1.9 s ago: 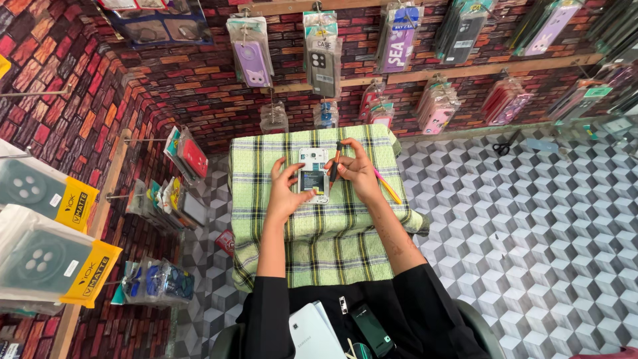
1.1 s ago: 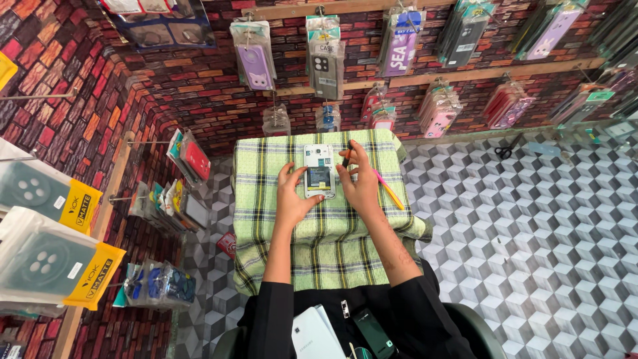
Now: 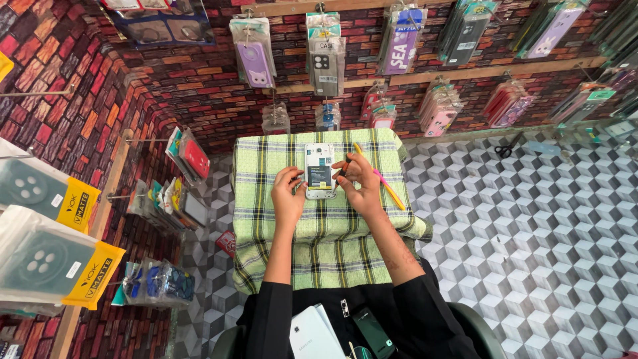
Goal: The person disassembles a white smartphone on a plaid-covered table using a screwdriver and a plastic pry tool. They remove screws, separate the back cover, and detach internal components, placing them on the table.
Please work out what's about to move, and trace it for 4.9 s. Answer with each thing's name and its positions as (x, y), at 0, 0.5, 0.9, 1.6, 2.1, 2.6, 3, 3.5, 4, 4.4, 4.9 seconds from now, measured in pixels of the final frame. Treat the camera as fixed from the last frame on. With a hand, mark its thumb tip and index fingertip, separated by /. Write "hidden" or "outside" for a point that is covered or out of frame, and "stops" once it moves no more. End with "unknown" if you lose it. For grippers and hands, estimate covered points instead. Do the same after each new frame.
left hand: (305, 183)/(301, 172) (315, 187)/(308, 171) (323, 199)/(318, 170) (326, 201)/(317, 170) stops
right hand: (338, 178)/(348, 154) (331, 182)/(339, 170) (333, 180)/(339, 168) (335, 178)/(339, 164) (334, 186)/(342, 166) (345, 178)/(349, 158) (331, 185)/(340, 167) (341, 180)/(343, 161) (341, 180)/(345, 162) (342, 179)/(357, 158) (342, 179)/(351, 162)

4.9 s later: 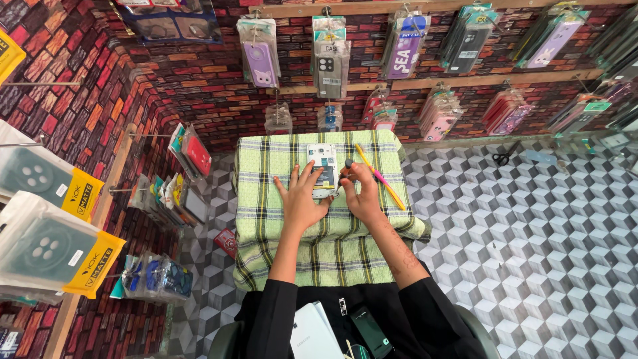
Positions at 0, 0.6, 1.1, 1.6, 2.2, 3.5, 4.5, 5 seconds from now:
right hand: (343, 179)/(352, 163) (345, 178)/(356, 159) (348, 178)/(358, 156) (344, 180)/(358, 158) (343, 180)/(354, 161) (344, 180)/(357, 161) (351, 178)/(363, 158) (352, 177)/(365, 159)

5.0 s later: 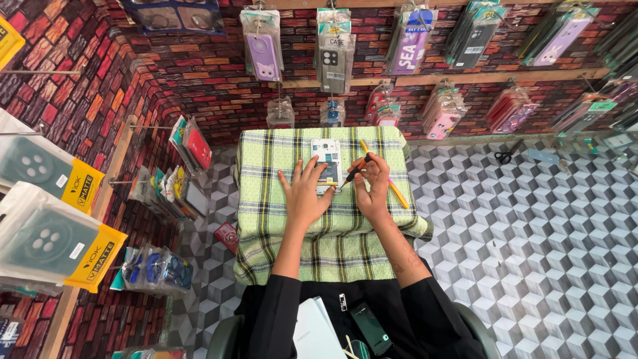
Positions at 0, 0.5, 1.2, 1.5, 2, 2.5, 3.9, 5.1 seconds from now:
black and orange screwdriver: (356, 169) (362, 167) (371, 158) (372, 157) (366, 148) (359, 139) (345, 139) (354, 137)
left hand: (331, 190)/(325, 166) (332, 189)/(325, 166) (332, 189)/(325, 167) (331, 190)/(325, 166) (329, 186)/(323, 173) (327, 185)/(308, 158) (333, 186)/(316, 174) (316, 182)/(317, 180)
right hand: (356, 173)/(370, 155) (362, 171)/(379, 155) (367, 162)/(384, 156) (368, 162)/(385, 156) (358, 162)/(376, 140) (354, 152)/(365, 124) (334, 152)/(356, 128) (352, 143)/(371, 123)

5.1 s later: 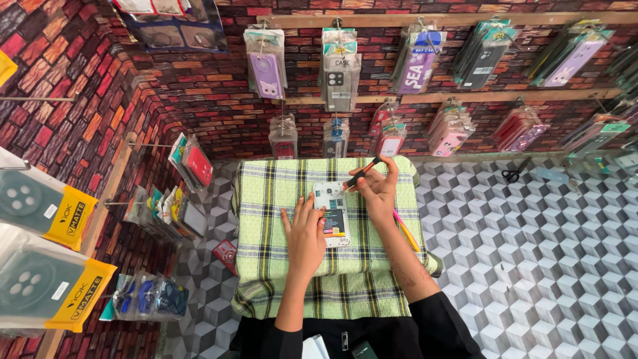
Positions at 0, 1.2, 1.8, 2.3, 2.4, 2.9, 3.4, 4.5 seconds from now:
black and orange screwdriver: (362, 173) (346, 197) (348, 193) (351, 188) stops
left hand: (321, 219)/(322, 216) (335, 223)/(316, 206) (313, 212)/(318, 208) (314, 212)/(319, 209) (314, 213)/(319, 210) (315, 213)/(318, 209) (317, 213)/(317, 208) (327, 215)/(316, 198)
right hand: (360, 179)/(380, 157) (341, 205)/(349, 189) (347, 197)/(354, 183) (347, 196)/(360, 178) (348, 196)/(364, 180) (353, 195)/(368, 176) (353, 190)/(361, 168) (349, 196)/(363, 176)

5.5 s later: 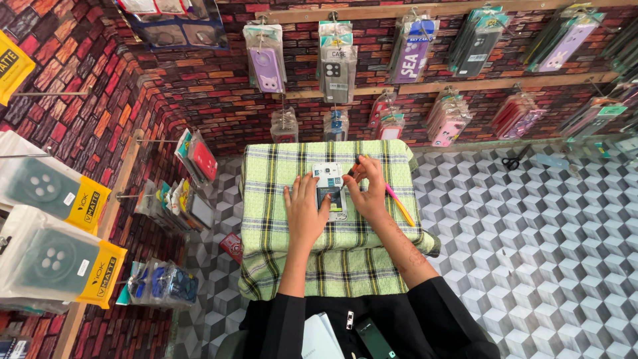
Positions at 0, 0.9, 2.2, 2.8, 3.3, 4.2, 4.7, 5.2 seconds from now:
black and orange screwdriver: (353, 170) (358, 167) (353, 172) (350, 175) (350, 174) (355, 174) (365, 167) (366, 163)
right hand: (346, 177)/(360, 157) (356, 175)/(374, 150) (352, 178)/(368, 159) (345, 181)/(360, 161) (343, 181)/(359, 161) (356, 177)/(369, 157) (364, 171)/(379, 156) (363, 168)/(388, 156)

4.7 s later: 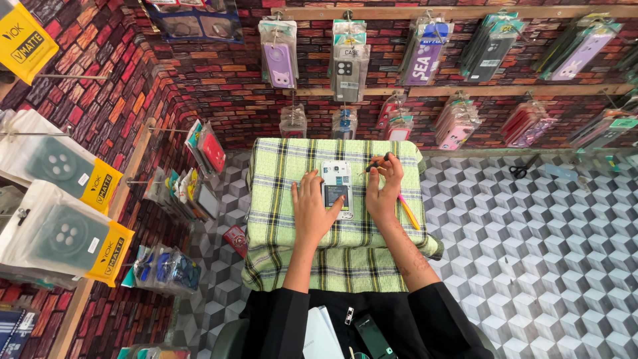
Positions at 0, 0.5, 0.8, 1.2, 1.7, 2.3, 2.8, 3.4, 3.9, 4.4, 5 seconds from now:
black and orange screwdriver: (374, 166) (375, 162) (367, 165) (362, 166) (361, 167) (357, 166) (350, 154) (342, 151) (346, 152) stops
left hand: (342, 197)/(322, 180) (341, 197)/(322, 178) (342, 197)/(321, 177) (341, 197)/(321, 178) (341, 197)/(321, 176) (339, 197)/(322, 176) (337, 194)/(319, 174) (337, 193)/(318, 174) (337, 193)/(319, 173) (336, 184)/(317, 167) (332, 181)/(319, 167)
right hand: (373, 169)/(389, 155) (372, 167)/(398, 156) (365, 170)/(388, 164) (360, 171)/(382, 163) (359, 172)/(381, 163) (354, 174)/(370, 163) (346, 160)/(361, 141) (337, 158)/(347, 139) (338, 159)/(352, 139) (340, 158)/(353, 139) (347, 157)/(363, 136)

